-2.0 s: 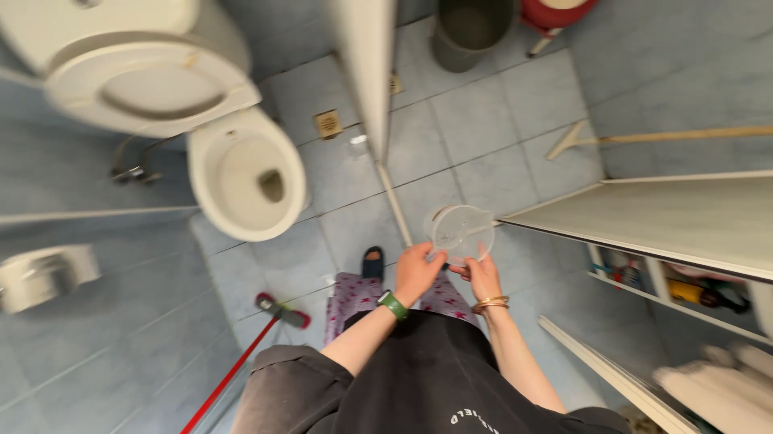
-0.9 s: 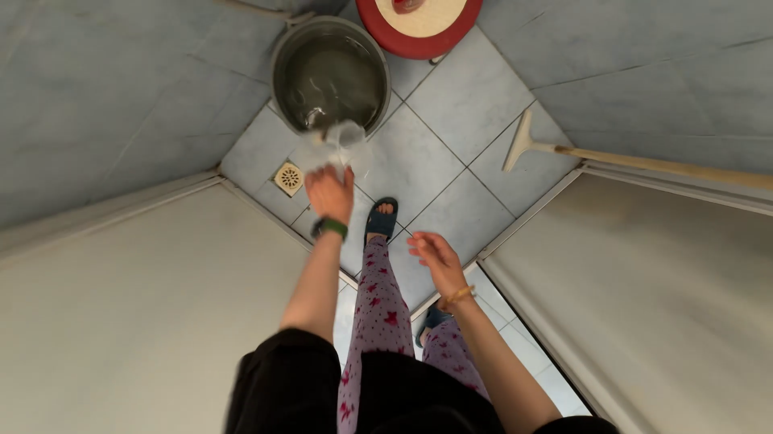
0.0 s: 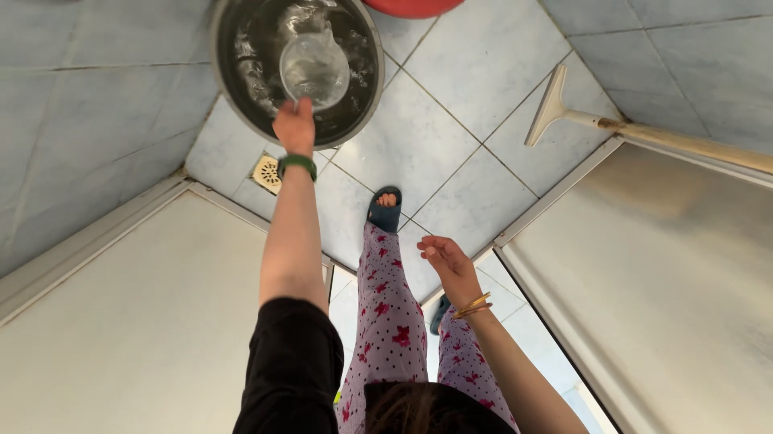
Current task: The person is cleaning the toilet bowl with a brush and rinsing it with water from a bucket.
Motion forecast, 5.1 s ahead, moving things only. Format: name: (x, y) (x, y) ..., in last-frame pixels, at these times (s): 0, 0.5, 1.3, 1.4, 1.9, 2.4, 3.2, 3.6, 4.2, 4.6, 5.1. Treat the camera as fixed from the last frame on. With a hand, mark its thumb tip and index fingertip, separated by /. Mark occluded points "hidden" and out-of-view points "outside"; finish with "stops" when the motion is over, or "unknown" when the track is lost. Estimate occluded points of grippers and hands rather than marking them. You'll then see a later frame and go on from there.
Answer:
clear plastic measuring jug: (314, 69) (365, 281) outside outside outside outside outside outside outside outside outside
left hand: (304, 96)/(300, 106) (362, 323)/(371, 312) outside outside outside outside outside outside outside outside outside
right hand: (430, 250)/(423, 241) (488, 400)/(475, 378) outside outside outside outside outside unknown

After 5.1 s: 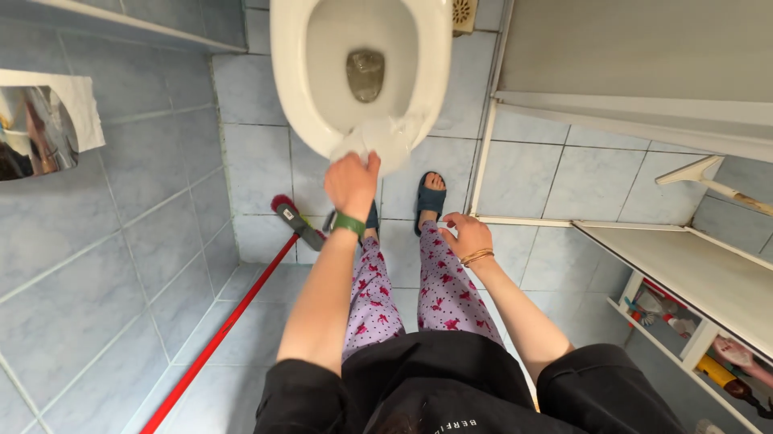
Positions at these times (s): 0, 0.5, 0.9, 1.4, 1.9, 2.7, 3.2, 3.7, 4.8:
clear plastic measuring jug: (372, 145) (294, 33) (218, 48) (211, 25) outside (299, 202) (319, 151) (297, 80) (544, 295)
white toilet lid: outside outside outside outside outside (368, 62) stops
left hand: (373, 153)/(361, 169) (292, 39)/(279, 68) (190, 28)/(204, 79) unknown
right hand: (441, 230)/(447, 221) (470, 202)/(476, 193) (464, 197)/(466, 186) (505, 112)/(510, 93) outside (408, 149)/(399, 143) (459, 200)/(459, 185) (473, 230)/(478, 216) (544, 352)/(546, 333)

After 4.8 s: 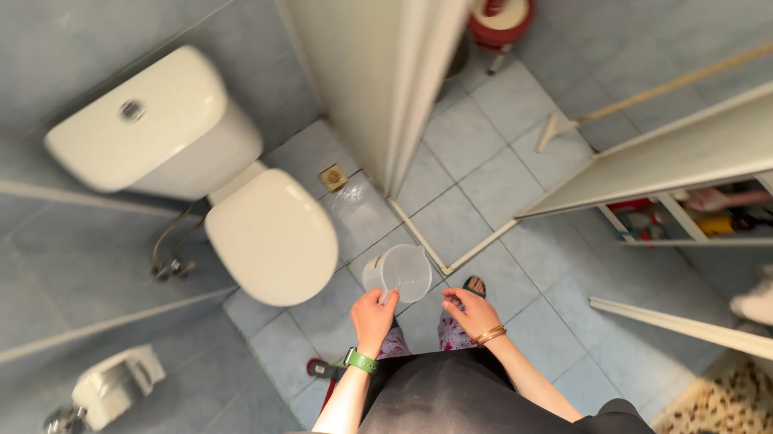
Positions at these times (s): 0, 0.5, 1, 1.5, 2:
clear plastic measuring jug: (400, 274) (519, 219) (508, 126) (439, 55) (418, 76)
left hand: (395, 291)/(379, 309) (510, 233)/(492, 249) (502, 138)/(489, 156) (449, 66)/(438, 69) (432, 85)/(421, 82)
right hand: (445, 305)/(446, 294) (553, 245)/(549, 237) (567, 167)/(560, 158) (518, 78)/(517, 77) (498, 101)/(498, 102)

